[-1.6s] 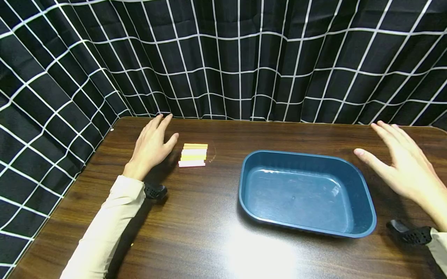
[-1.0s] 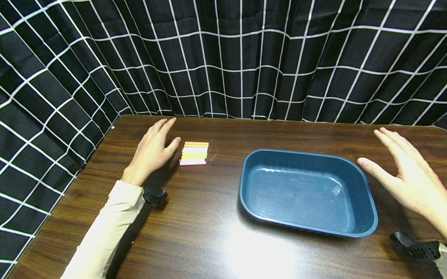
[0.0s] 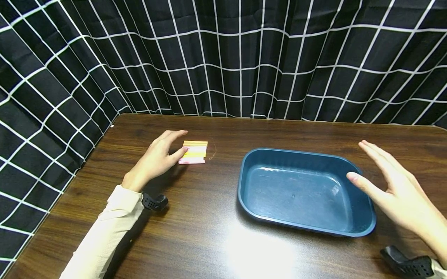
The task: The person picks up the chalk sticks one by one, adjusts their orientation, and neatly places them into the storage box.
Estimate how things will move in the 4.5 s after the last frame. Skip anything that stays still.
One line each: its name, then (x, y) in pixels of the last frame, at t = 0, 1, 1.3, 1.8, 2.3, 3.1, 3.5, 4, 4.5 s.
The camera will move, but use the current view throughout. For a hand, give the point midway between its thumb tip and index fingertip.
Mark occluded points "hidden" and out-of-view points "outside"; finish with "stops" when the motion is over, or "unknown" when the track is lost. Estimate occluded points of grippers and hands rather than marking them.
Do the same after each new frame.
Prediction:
pink chalk stick: (192, 162) (192, 162) (192, 162) (192, 162) (192, 161) (192, 162) (193, 164) (194, 164) (201, 163)
left hand: (200, 140) (205, 155) (205, 157) (204, 159) (203, 159) (203, 160) (206, 163) (207, 164) (212, 162)
right hand: (353, 156) (338, 168) stops

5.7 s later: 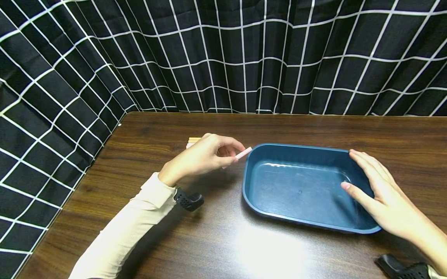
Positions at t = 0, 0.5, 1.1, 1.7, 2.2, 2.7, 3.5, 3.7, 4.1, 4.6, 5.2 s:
pink chalk stick: (237, 157) (252, 159) (268, 161) (280, 163) (291, 166) (301, 173) (321, 181) (325, 183) (331, 193) (345, 197) (345, 197)
left hand: (248, 155) (261, 154) (276, 156) (287, 160) (296, 164) (305, 169) (323, 175) (328, 178) (334, 184) (337, 184) (330, 183)

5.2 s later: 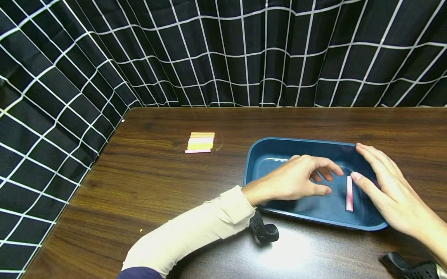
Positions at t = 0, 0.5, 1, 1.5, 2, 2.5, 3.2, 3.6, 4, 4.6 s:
left hand: (335, 179) (309, 163) (282, 151) (254, 145) (228, 140) (215, 143) (209, 147) (208, 148) (210, 150) (216, 155)

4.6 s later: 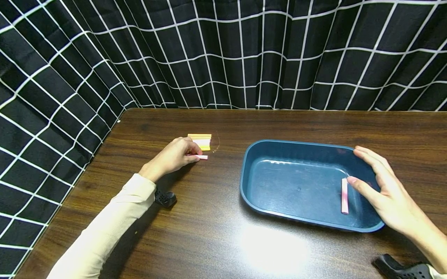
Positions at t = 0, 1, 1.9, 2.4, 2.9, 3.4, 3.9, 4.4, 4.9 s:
pink chalk stick: (196, 157) (200, 153) (216, 149) (230, 148) (245, 150) (263, 153) (274, 157) (287, 161) (299, 167)
left hand: (212, 156) (216, 152) (230, 146) (244, 144) (258, 146) (274, 148) (284, 151) (295, 155) (306, 160)

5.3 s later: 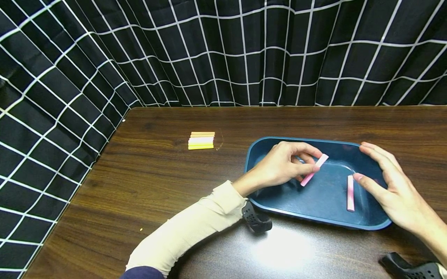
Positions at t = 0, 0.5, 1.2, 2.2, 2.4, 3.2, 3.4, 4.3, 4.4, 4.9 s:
pink chalk stick: (314, 170) (321, 179) (313, 185) (343, 190) stops
left hand: (320, 162) (326, 169) (317, 174) (335, 198) (338, 191) (294, 158) (280, 151) (245, 146) (242, 145) (228, 144)

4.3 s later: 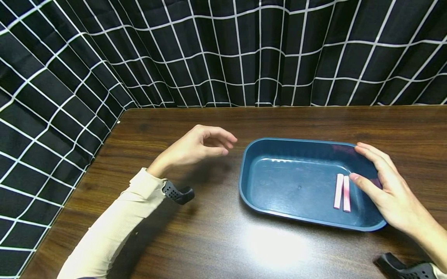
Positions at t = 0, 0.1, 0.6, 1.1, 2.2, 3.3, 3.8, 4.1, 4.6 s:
yellow chalk stick: (197, 148) (197, 148) (197, 148) (197, 148) (197, 152) (195, 155) (198, 153) (202, 151) (211, 148)
left hand: (241, 147) (237, 146) (224, 145) (215, 146) (212, 153) (212, 153) (213, 151) (217, 149) (225, 147)

